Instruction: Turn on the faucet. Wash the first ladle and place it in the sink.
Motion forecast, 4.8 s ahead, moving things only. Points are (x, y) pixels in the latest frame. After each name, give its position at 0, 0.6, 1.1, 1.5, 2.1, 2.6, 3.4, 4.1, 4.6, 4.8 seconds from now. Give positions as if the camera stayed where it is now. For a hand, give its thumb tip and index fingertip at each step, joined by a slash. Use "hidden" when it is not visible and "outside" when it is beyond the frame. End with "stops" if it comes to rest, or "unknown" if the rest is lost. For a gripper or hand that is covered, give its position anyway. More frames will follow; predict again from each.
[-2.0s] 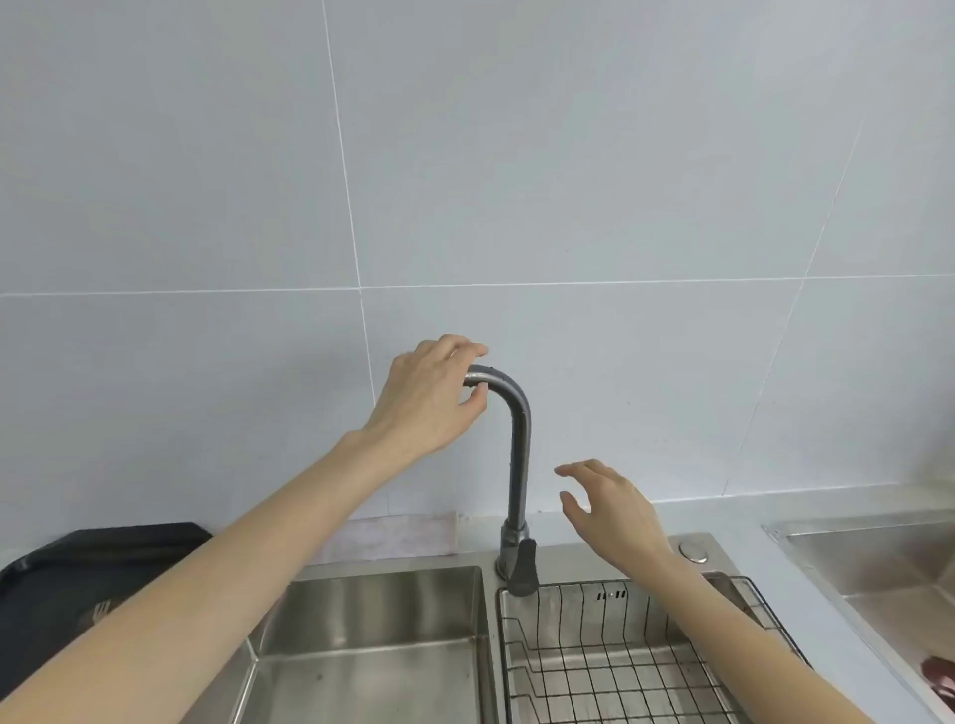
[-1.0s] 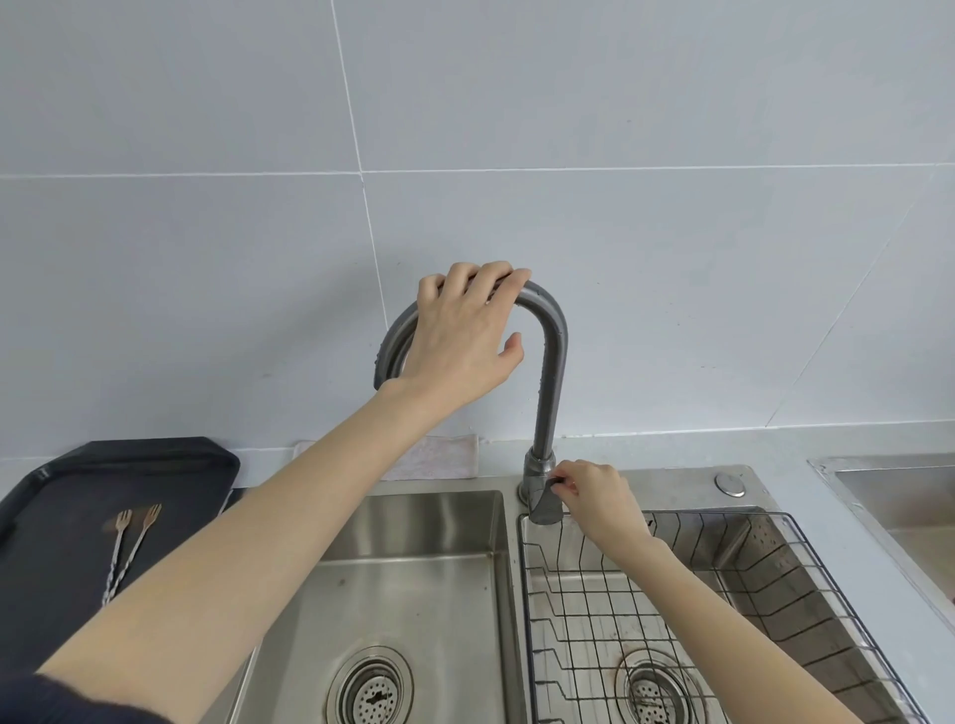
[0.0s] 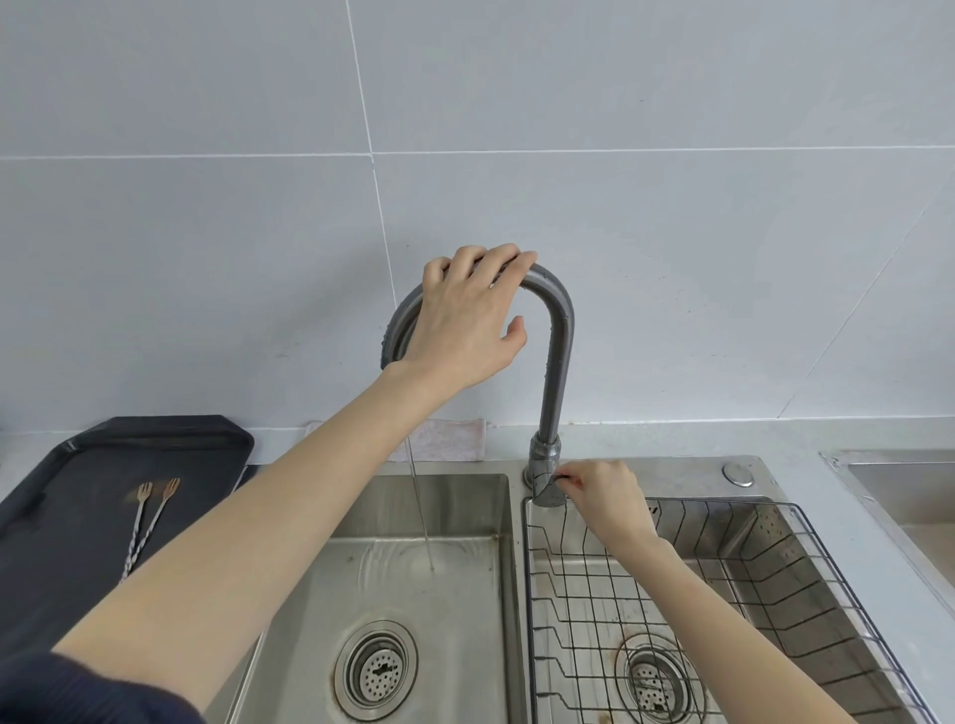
twisted metal bar spoon with fork end: (130, 555) (130, 555) (130, 555) (130, 555) (130, 555) (130, 555) (104, 577) (191, 542) (342, 561) (368, 546)
left hand: (513, 313)/(522, 255) (498, 316)/(510, 251) (353, 406)/(344, 320) (226, 517)/(219, 436) (91, 596)/(91, 549) (98, 606)/(100, 605) (120, 599)/(104, 621) (189, 552)/(205, 564) (341, 561)/(342, 585) (367, 549)/(364, 577)
right hand: (562, 475)/(550, 475) (556, 484)/(547, 447) (449, 540)/(464, 467) (344, 587)/(363, 509) (191, 611)/(217, 567) (129, 615)/(134, 615) (114, 616)/(136, 610) (196, 620)/(205, 612) (371, 521)/(360, 521) (392, 477)/(383, 470)

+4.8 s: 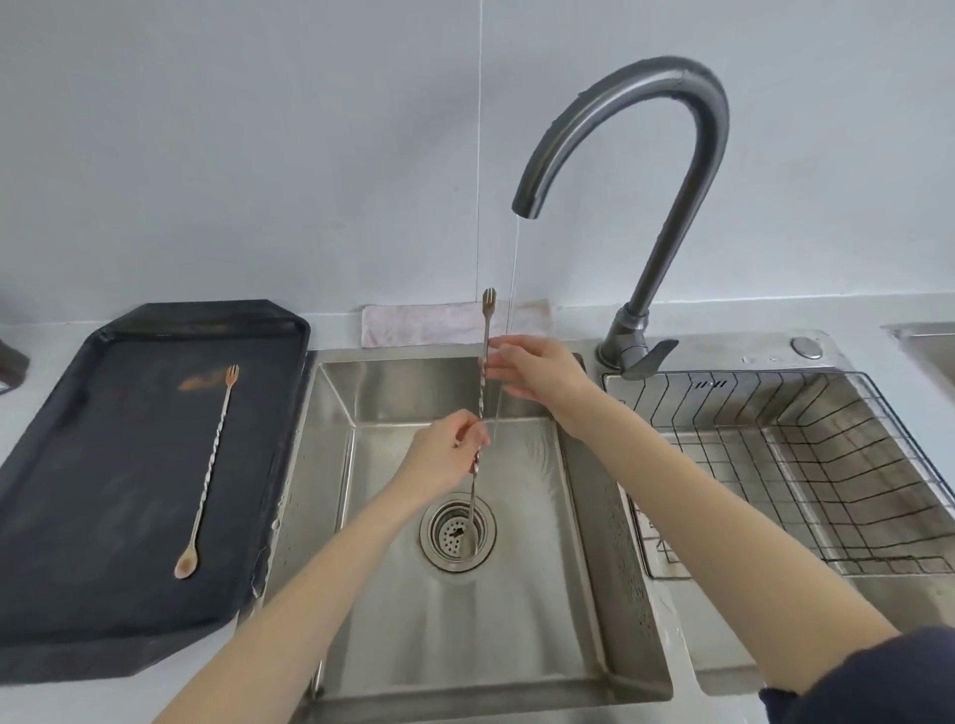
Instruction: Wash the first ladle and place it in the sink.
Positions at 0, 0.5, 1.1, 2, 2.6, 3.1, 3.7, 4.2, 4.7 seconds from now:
twisted metal bar spoon with fork end: (480, 417) (500, 405) (503, 409) (498, 396) (508, 353) (522, 362) (534, 361) (530, 356) (525, 354)
left hand: (480, 419)/(490, 443) (498, 416)/(501, 443) (504, 422)/(522, 442) (495, 399)/(512, 390) (510, 352)/(527, 344) (533, 316)/(533, 321) (539, 260)/(543, 277) (529, 247)/(542, 257) (529, 256)/(539, 275)
right hand: (501, 348)/(484, 343) (514, 308)/(508, 298) (500, 301)/(501, 283) (512, 303)/(488, 291) (508, 410)/(503, 423) (518, 427)/(541, 446) (524, 424)/(535, 448) (522, 416)/(525, 429) (523, 400)/(522, 411)

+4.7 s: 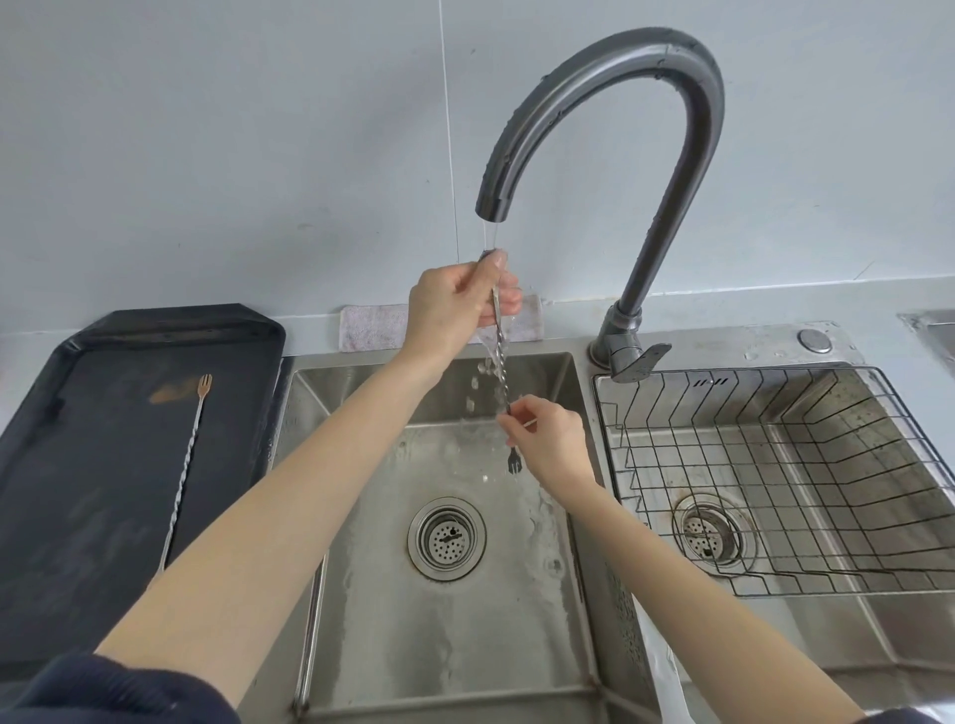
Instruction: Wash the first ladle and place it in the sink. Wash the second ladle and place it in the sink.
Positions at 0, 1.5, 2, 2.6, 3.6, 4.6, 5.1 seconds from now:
twisted metal bar spoon with fork end: (503, 364) (474, 311) (446, 313) (444, 410) (459, 551) (452, 520) (452, 520)
left hand: (502, 259)/(515, 278) (466, 270)/(481, 262) (375, 234)/(383, 221) (332, 379)/(337, 373) (370, 515)/(375, 513) (341, 499)/(336, 477) (192, 497)/(192, 472)
right hand: (505, 410)/(504, 421) (464, 297)/(457, 312) (500, 375)/(495, 381) (519, 429)/(518, 429) (525, 516)/(524, 516) (462, 516)/(456, 485) (310, 505)/(310, 483)

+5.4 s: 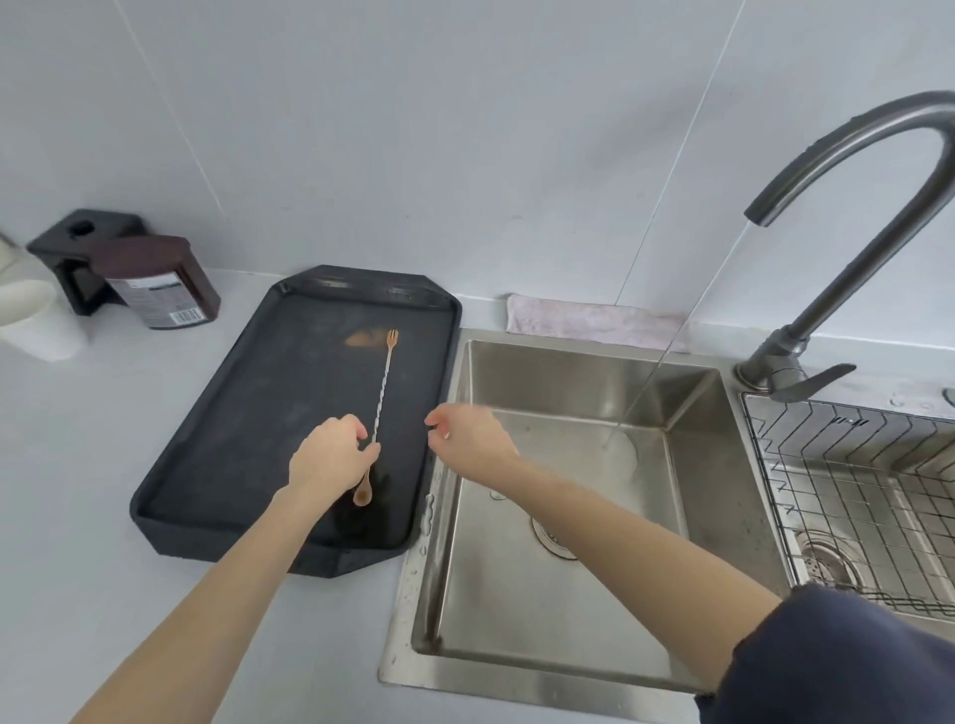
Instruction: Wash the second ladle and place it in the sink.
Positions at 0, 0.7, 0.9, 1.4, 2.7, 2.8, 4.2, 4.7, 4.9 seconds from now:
twisted metal bar spoon with fork end: (378, 415) (386, 422) (399, 423) (447, 402) (643, 389) (641, 389) (674, 384) (677, 374) (676, 367)
left hand: (374, 439)/(359, 433) (368, 449)/(361, 448) (381, 453)/(380, 452) (438, 431)/(440, 431) (626, 440)/(630, 449) (631, 436)/(628, 447) (694, 363)/(724, 360) (719, 321)/(731, 328) (712, 306)/(727, 318)
right hand: (438, 428)/(426, 418) (404, 431)/(398, 425) (402, 433)/(405, 421) (449, 389)/(451, 396) (673, 313)/(684, 307) (673, 310)/(680, 304) (678, 398)/(659, 397) (666, 441)/(666, 450) (669, 435)/(669, 445)

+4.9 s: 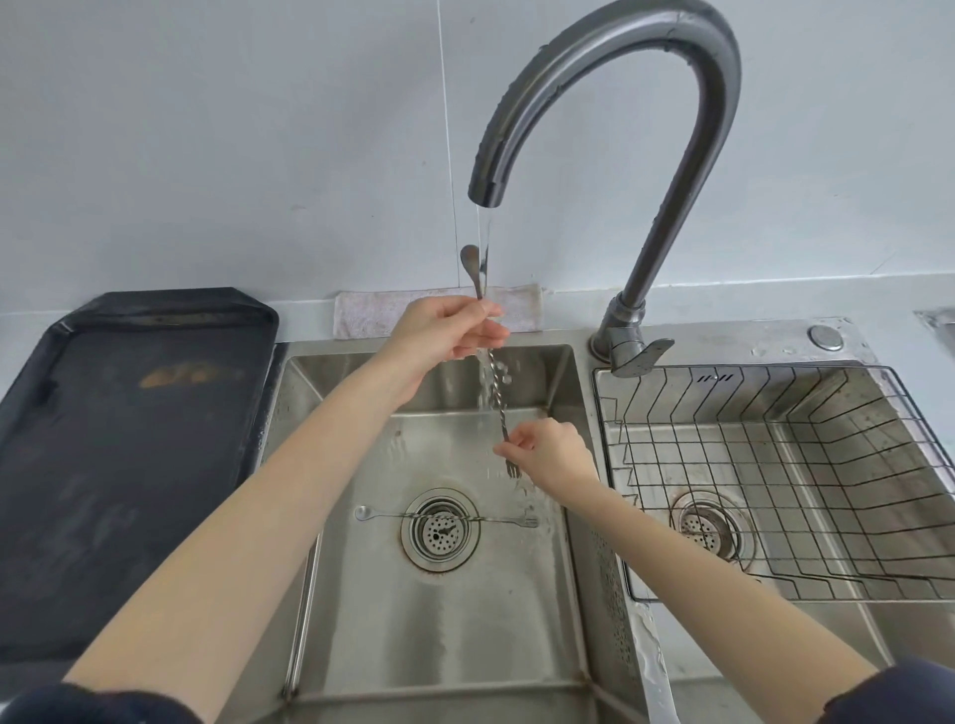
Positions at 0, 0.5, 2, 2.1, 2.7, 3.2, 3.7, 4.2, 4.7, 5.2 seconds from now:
twisted metal bar spoon with fork end: (492, 364) (498, 362) (488, 327) (483, 325) (455, 267) (427, 356) (431, 498) (447, 535) stops
left hand: (491, 300)/(509, 312) (499, 267)/(512, 282) (479, 217)/(499, 228) (467, 219)/(483, 225) (402, 182)/(413, 168) (331, 301)/(331, 294) (345, 489)/(343, 480) (368, 505)/(375, 495) (373, 496)/(378, 494) (398, 473)/(395, 447)
right hand: (497, 440)/(505, 448) (493, 440)/(507, 454) (482, 385)/(484, 402) (477, 365)/(478, 386) (479, 317)/(468, 310) (507, 398)/(507, 397) (514, 508)/(512, 507) (518, 547)/(518, 549) (510, 537)/(515, 537) (504, 492)/(506, 455)

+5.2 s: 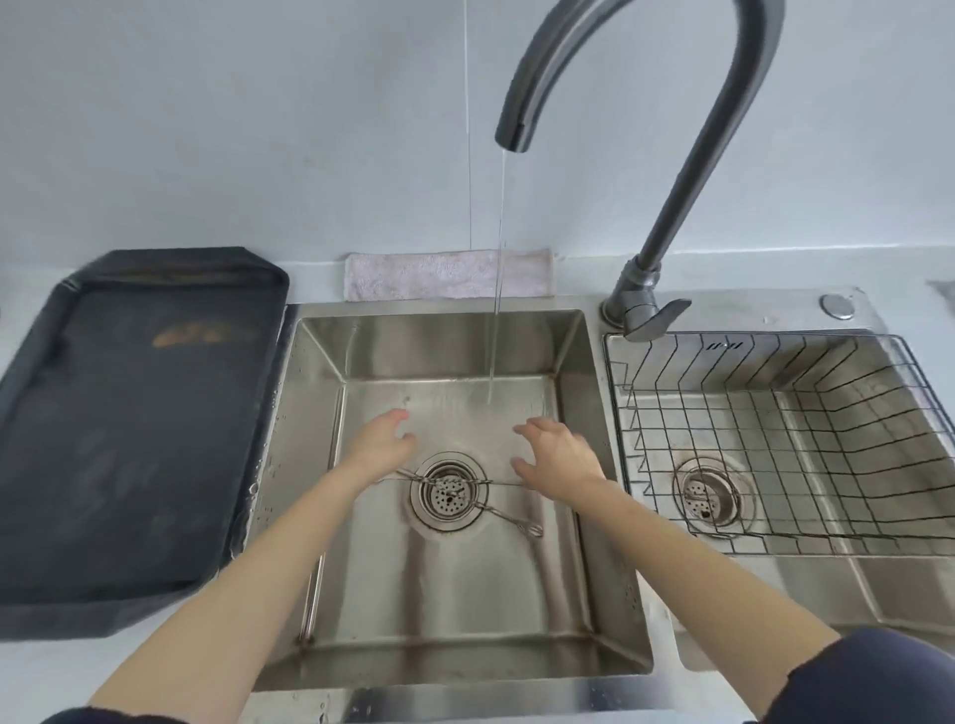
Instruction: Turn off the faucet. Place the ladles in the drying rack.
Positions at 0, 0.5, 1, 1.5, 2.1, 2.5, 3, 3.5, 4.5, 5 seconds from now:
left hand: (410, 433)/(406, 409) (528, 313)/(536, 279) (718, 34)/outside (668, 50)/outside (672, 58)/outside (667, 60)/outside (556, 250)/(594, 167) (440, 394)/(447, 340) (432, 489)/(443, 476) (436, 488)/(446, 486)
right hand: (514, 452)/(515, 419) (611, 375)/(604, 341) (692, 295)/(670, 288) (683, 297)/(666, 300) (675, 280)/(657, 284) (681, 281)/(658, 279) (618, 346)/(601, 297) (538, 425)/(528, 390) (505, 501)/(503, 492) (504, 502)/(504, 494)

